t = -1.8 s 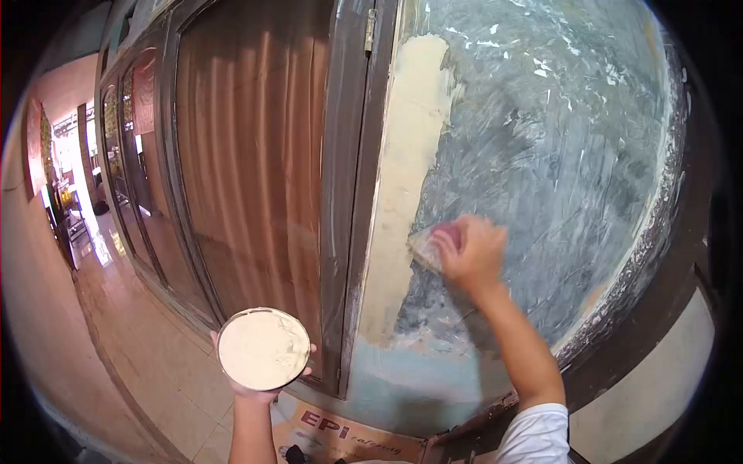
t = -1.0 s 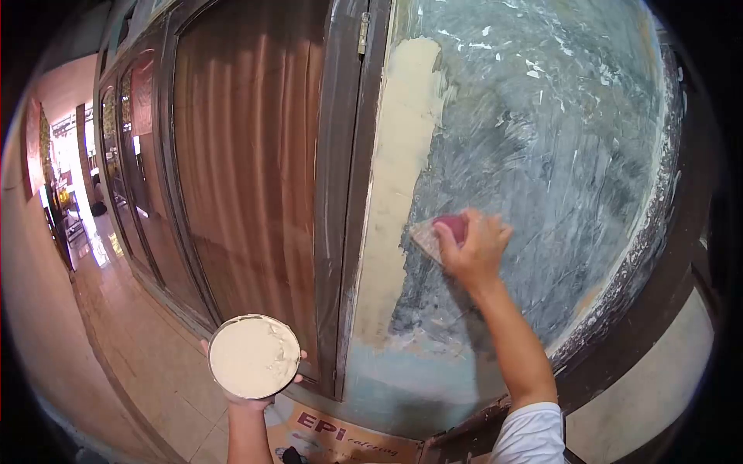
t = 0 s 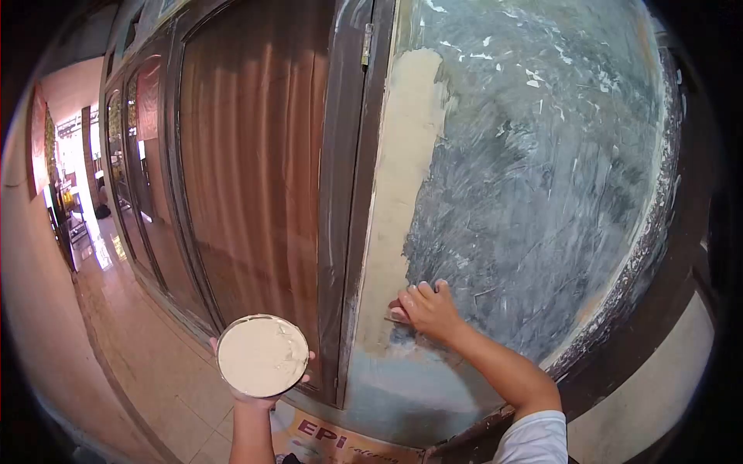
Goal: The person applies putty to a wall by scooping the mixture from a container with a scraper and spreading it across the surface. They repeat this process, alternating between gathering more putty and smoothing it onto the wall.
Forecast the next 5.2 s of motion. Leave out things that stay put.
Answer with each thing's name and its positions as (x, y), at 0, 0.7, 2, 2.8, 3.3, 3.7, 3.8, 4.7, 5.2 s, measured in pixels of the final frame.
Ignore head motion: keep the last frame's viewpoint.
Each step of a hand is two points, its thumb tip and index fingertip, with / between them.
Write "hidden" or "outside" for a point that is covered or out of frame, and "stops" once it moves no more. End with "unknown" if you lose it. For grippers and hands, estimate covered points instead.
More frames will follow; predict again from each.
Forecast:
round container of cream putty: (264, 356) (349, 366) (379, 378) (395, 376) (395, 375) (404, 378) (407, 378) (432, 409) (335, 394)
red-handled putty scraper: (397, 311) (399, 354) (440, 381) (458, 372) (458, 370) (463, 371) (466, 372) (470, 371) (463, 275)
left hand: (214, 336)/(269, 319) (305, 336)/(366, 334) (340, 348)/(395, 352) (358, 343)/(411, 349) (359, 341)/(412, 350) (367, 342)/(421, 351) (369, 344)/(423, 352) (393, 379)/(448, 378) (283, 378)/(338, 362)
right hand: (396, 304)/(408, 289) (389, 336)/(391, 330) (452, 390)/(448, 380) (465, 395)/(452, 386) (465, 397)/(450, 387) (471, 394)/(458, 386) (473, 392)/(463, 384) (484, 376)/(480, 369) (461, 275)/(479, 248)

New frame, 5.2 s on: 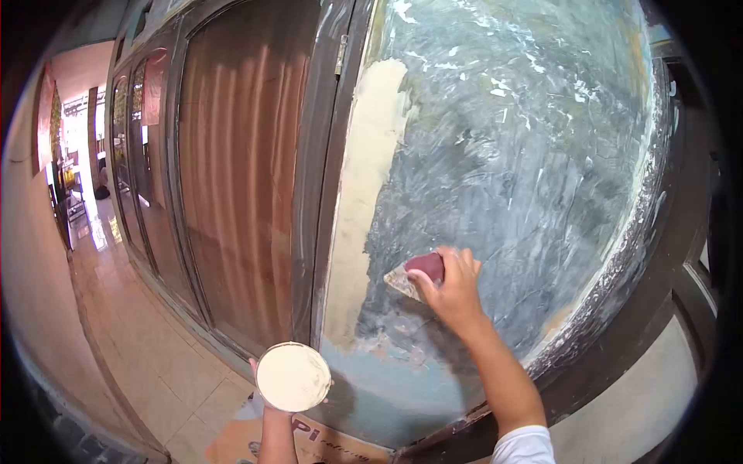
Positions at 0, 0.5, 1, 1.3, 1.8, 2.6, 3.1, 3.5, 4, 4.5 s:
round container of cream putty: (293, 377) (247, 358) (247, 352) stops
red-handled putty scraper: (414, 275) (376, 270) (377, 275) (387, 260) (359, 308) (357, 313) (356, 324) (360, 314) (367, 284) (399, 251)
left hand: (248, 357)/(297, 347) (208, 346)/(249, 329) (211, 338)/(249, 325) (211, 338)/(251, 324) (208, 338)/(247, 327) (209, 339)/(244, 325) (206, 336)/(244, 324) stops
right hand: (412, 275)/(433, 251) (375, 270)/(392, 250) (372, 275)/(390, 263) (378, 265)/(397, 257) (366, 298)/(378, 289) (362, 305)/(375, 294) (358, 317)/(363, 304) (360, 317)/(369, 303) (374, 282)/(381, 270) (392, 252)/(407, 243)

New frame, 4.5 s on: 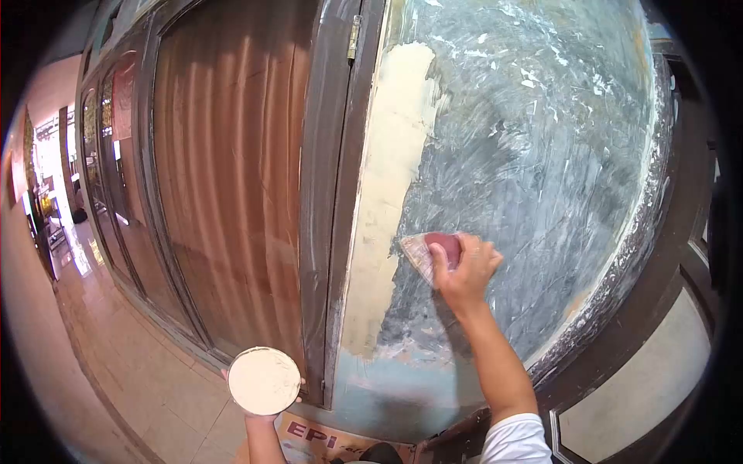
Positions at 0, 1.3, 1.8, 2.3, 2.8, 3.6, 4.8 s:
round container of cream putty: (264, 380) (272, 379) (271, 380) (266, 381) (270, 378) (325, 357) (341, 340)
red-handled putty scraper: (431, 253) (439, 242) (389, 308) (405, 281) (451, 248) (429, 338) (423, 310)
left hand: (223, 368)/(266, 350) (227, 366)/(274, 347) (227, 369)/(271, 350) (222, 370)/(267, 351) (227, 363)/(275, 347) (273, 328)/(345, 322) (284, 306)/(360, 301)
right hand: (423, 255)/(437, 243) (444, 232)/(457, 226) (397, 303)/(404, 291) (408, 279)/(422, 277) (453, 240)/(474, 232) (425, 324)/(437, 309) (442, 345)/(426, 329)

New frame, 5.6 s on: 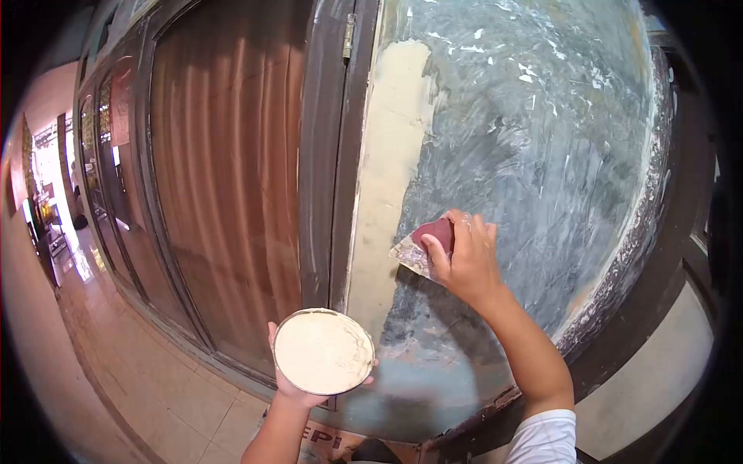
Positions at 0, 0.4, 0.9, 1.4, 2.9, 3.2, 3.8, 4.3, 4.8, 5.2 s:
round container of cream putty: (324, 353) (308, 349) (306, 350) (297, 349) (277, 349) (272, 352) (245, 350) stops
red-handled putty scraper: (423, 247) (424, 238) (411, 245) (416, 238) (406, 253) (401, 261) (434, 246) (410, 273) (447, 198) (437, 219)
left hand: (268, 323)/(342, 316) (250, 322)/(328, 313) (248, 320)/(327, 313) (244, 320)/(315, 310) (218, 327)/(289, 310) (213, 332)/(283, 312) (188, 328)/(256, 304) unknown
right hand: (426, 241)/(444, 216) (421, 228)/(441, 213) (408, 242)/(428, 226) (415, 225)/(437, 209) (403, 247)/(420, 234) (396, 256)/(413, 240) (430, 234)/(451, 223) (405, 276)/(422, 263) (441, 185)/(462, 181) (431, 206)/(453, 197)

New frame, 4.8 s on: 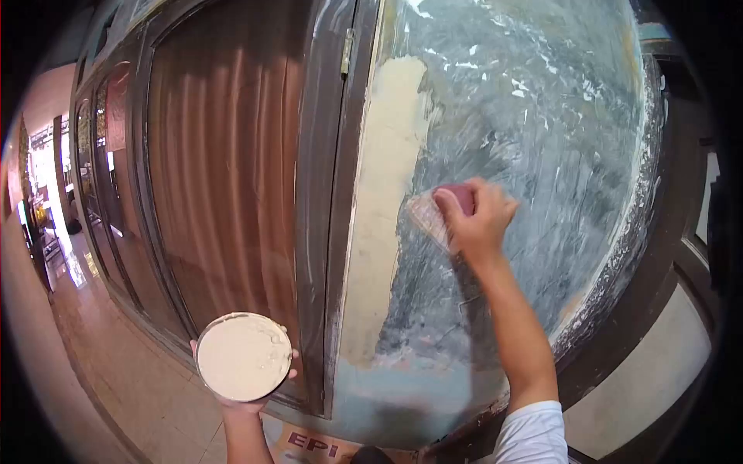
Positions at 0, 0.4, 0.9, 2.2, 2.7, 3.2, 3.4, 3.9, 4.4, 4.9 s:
round container of cream putty: (244, 357) (242, 356) (238, 359) (259, 369) (319, 376) (387, 410) (392, 413) (412, 407) (427, 412) (436, 416)
red-handled putty scraper: (441, 211) (432, 231) (443, 233) (473, 235) (473, 258) (421, 392) (440, 380) (467, 392) (476, 409) (480, 411)
left hand: (192, 339)/(251, 316) (191, 336)/(250, 313) (186, 340)/(245, 317) (205, 350)/(271, 331) (263, 357)/(331, 344) (343, 383)/(399, 379) (350, 392)/(405, 388) (368, 389)/(421, 382) (387, 391)/(440, 386) (401, 392)/(450, 391)
right hand: (436, 198)/(456, 194) (426, 219)/(447, 209) (434, 227)/(456, 218) (471, 222)/(485, 225) (488, 241)/(500, 231) (422, 369)/(419, 366) (451, 370)/(451, 368) (480, 402)/(475, 391) (487, 423)/(478, 413) (488, 425)/(478, 415)

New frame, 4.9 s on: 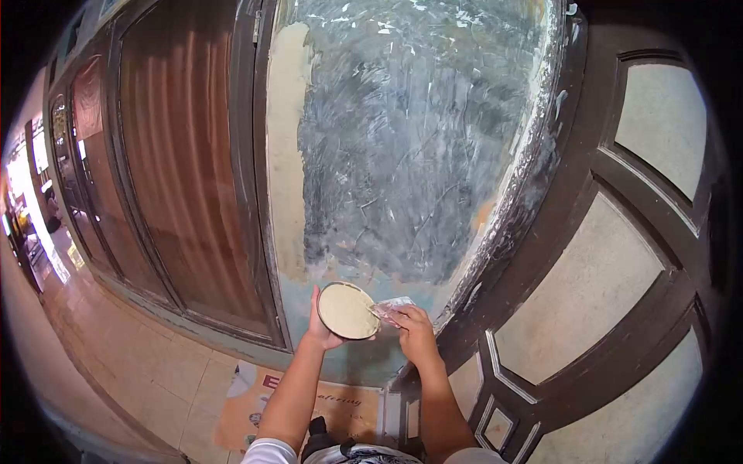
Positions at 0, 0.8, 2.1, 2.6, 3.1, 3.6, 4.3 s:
round container of cream putty: (348, 311) (356, 323) (237, 278) (239, 267) (235, 272) stops
red-handled putty scraper: (392, 311) (390, 301) (313, 140) (324, 112) (320, 117) (310, 140) (316, 144)
left hand: (313, 284)/(360, 288) (320, 297)/(365, 300) (200, 279)/(237, 253) (200, 269)/(237, 242) stops
right hand: (403, 327)/(390, 313) (399, 319)/(391, 306) (309, 139)/(323, 115) (322, 103)/(344, 86) (309, 124)/(326, 101) (305, 141)/(319, 117) (312, 146)/(324, 124)

